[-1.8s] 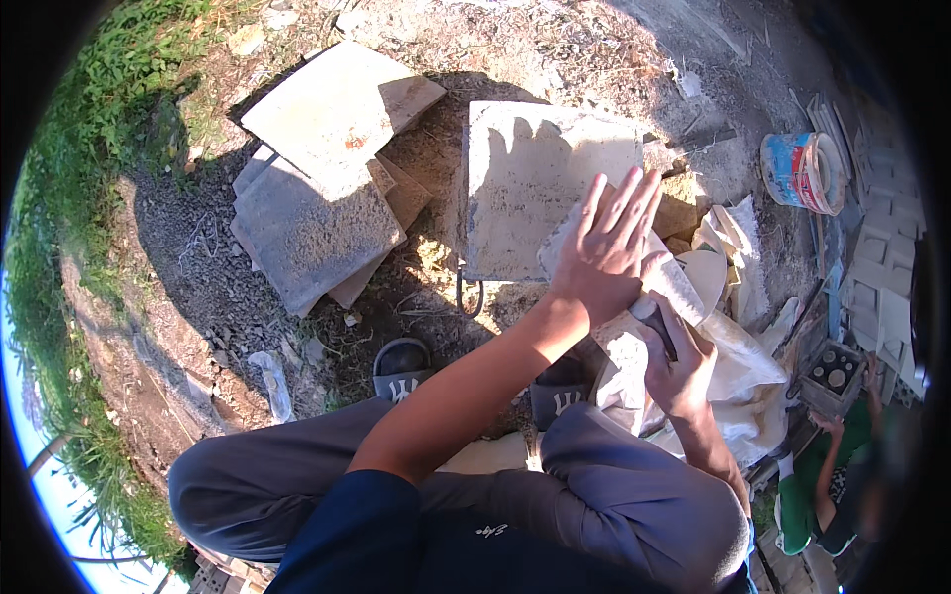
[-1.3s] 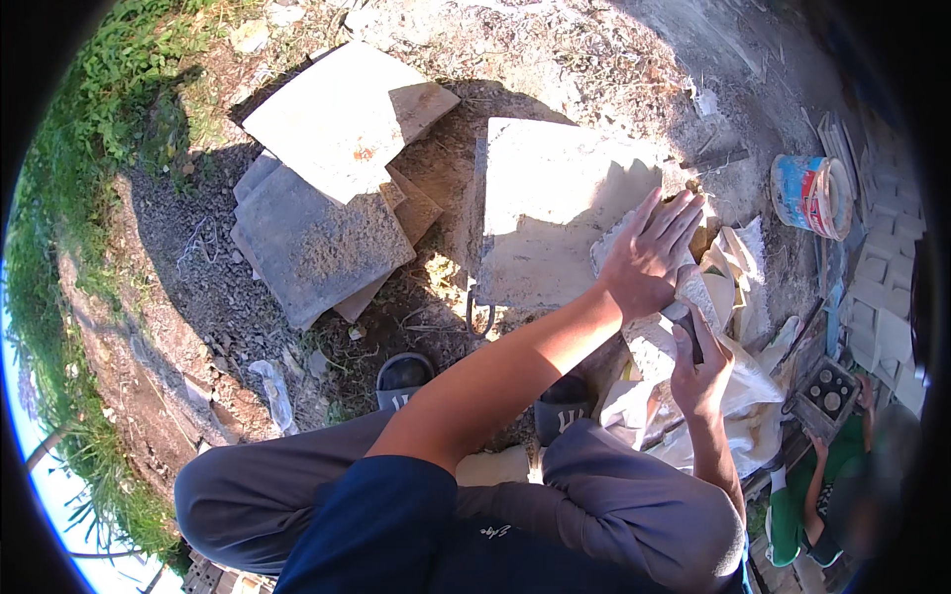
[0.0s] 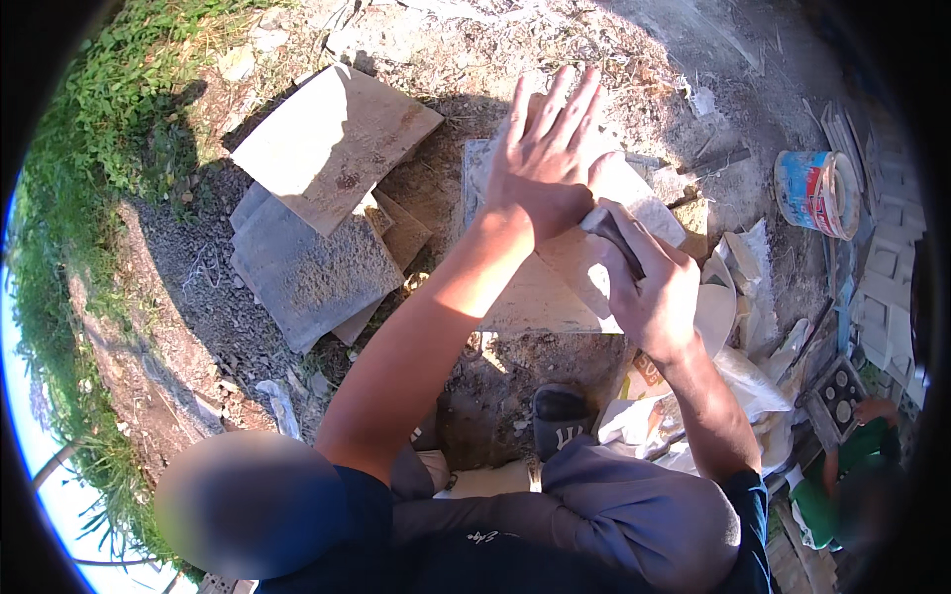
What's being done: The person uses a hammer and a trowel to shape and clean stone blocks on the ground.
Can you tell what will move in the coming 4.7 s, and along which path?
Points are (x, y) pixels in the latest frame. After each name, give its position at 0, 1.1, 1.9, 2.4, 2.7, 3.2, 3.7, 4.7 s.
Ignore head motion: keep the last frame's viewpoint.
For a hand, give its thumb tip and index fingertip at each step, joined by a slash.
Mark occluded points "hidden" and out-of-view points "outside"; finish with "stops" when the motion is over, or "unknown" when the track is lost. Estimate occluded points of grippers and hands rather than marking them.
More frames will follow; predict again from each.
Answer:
rectangular plastering float with dark handle: (593, 223) (675, 262) (588, 323) (649, 344) (597, 341) (524, 328) (587, 322) (663, 319)
left hand: (608, 159)/(597, 92) (714, 214)/(718, 162) (624, 271)/(615, 206) (686, 316)/(690, 259) (632, 305)/(629, 246) (563, 265)/(542, 201) (623, 271)/(606, 201) (714, 286)/(715, 224)
right hand: (601, 246)/(608, 206) (702, 275)/(713, 250) (610, 361)/(619, 324) (658, 379)/(672, 352) (612, 380)/(616, 352) (559, 364)/(564, 326) (603, 358)/(611, 322) (677, 344)/(690, 313)

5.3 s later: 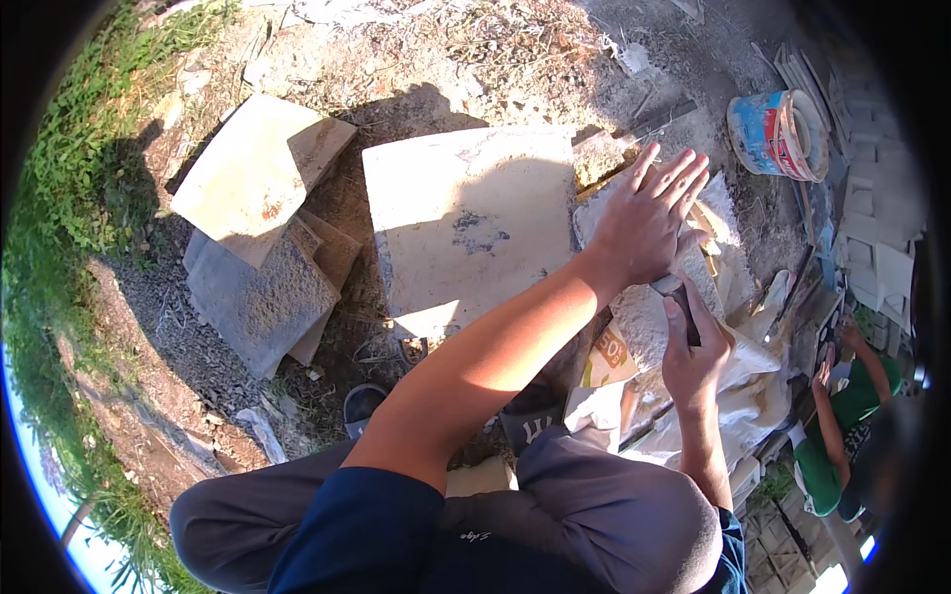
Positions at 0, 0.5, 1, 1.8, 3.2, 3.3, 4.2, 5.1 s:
rectangular plastering float with dark handle: (649, 276) (635, 241) (725, 373) (685, 428) stops
small rusty trowel with wooden handle: hidden hidden (628, 389) (628, 389) (664, 346) (666, 347) (663, 375) (644, 271)
left hand: (703, 230)/(696, 161) (688, 200)/(687, 133) (667, 362)/(693, 307) (625, 378)/(663, 354) (610, 340)/(605, 305) (609, 337)/(604, 303) (618, 338)/(628, 303) (471, 243)/(471, 184)
right hand: (663, 300)/(676, 265) (651, 269)/(664, 239) (731, 409)/(726, 409) (627, 400)/(653, 392) (654, 386)/(663, 360) (654, 388)/(662, 362) (639, 406)/(644, 398) (647, 362)/(648, 312)

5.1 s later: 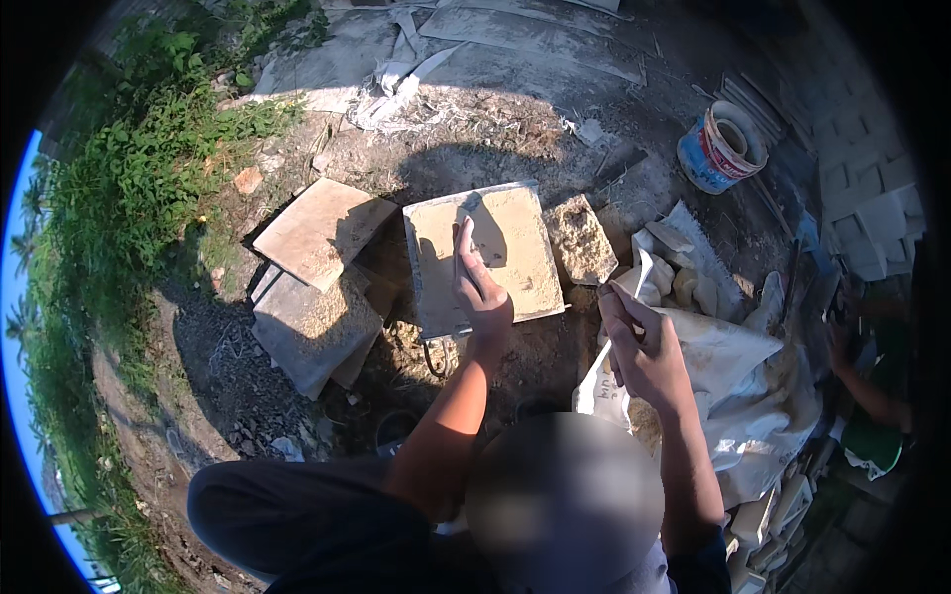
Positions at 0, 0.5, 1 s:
small rusty trowel with wooden handle: (587, 251) (523, 216) (695, 381)
left hand: (471, 255)/(470, 224) (458, 216)/(471, 208) (665, 366)/(677, 327)
right hand: (613, 321)/(609, 291) (562, 294)/(554, 251) (672, 440)/(691, 421)

